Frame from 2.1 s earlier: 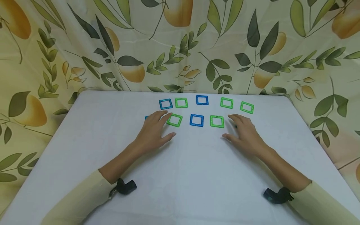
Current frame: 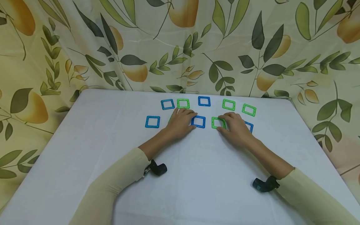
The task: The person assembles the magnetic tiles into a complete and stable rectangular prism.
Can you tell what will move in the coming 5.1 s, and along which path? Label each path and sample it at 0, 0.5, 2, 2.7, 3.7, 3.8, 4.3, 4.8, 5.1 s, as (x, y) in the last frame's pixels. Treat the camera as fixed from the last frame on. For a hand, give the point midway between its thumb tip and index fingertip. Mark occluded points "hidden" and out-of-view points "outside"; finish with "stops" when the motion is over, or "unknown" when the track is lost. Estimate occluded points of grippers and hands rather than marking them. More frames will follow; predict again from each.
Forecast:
blue square magnetic tile: (198, 122) (198, 122) (196, 124) (194, 124) (192, 124) (192, 124) (192, 124) (189, 125) (188, 125)
green square magnetic tile: (218, 123) (215, 123) (210, 125) (208, 125) (207, 125) (207, 125) (206, 125) (203, 126) (202, 126)
left hand: (203, 120) (203, 120) (193, 119) (184, 121) (181, 123) (181, 123) (183, 122) stops
right hand: (224, 122) (221, 123) (215, 124) (213, 124) (213, 125) (214, 125) (214, 125) (212, 125) (211, 126)

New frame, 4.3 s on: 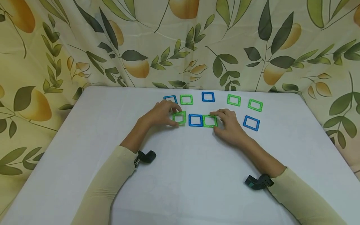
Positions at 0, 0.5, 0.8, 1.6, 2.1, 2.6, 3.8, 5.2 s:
right hand: (219, 121) (216, 122) (215, 122) (214, 123) (214, 123) (214, 123) (214, 123) (248, 119)

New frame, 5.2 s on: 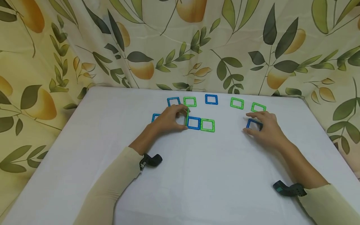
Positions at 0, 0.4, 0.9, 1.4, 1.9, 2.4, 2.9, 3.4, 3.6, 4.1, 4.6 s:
blue square magnetic tile: (254, 126) (254, 126) (255, 126) (254, 126) (246, 126) (232, 124) (219, 124) (209, 123) (208, 122) (204, 122) (199, 122)
right hand: (251, 123) (260, 125) (264, 126) (266, 126) (259, 126) (245, 125) (231, 125) (221, 123) (219, 123) (215, 122) (211, 122)

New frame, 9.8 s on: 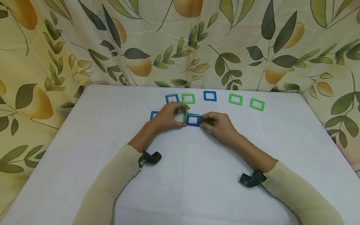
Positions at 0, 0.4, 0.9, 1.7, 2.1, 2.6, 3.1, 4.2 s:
right hand: (207, 122) (215, 122) (209, 127) (209, 128) (209, 128) (222, 118) (238, 110) (265, 102)

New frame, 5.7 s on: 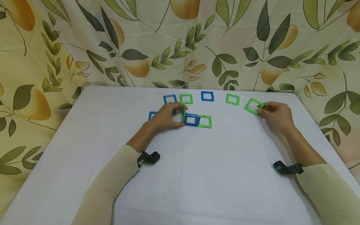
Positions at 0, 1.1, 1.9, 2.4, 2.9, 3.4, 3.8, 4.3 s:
green square magnetic tile: (254, 106) (240, 112) (229, 116) (223, 118) (218, 120) (212, 121) (210, 122) (207, 121)
right hand: (265, 109) (251, 113) (240, 117) (235, 119) (230, 121) (224, 122) (222, 123) (219, 123)

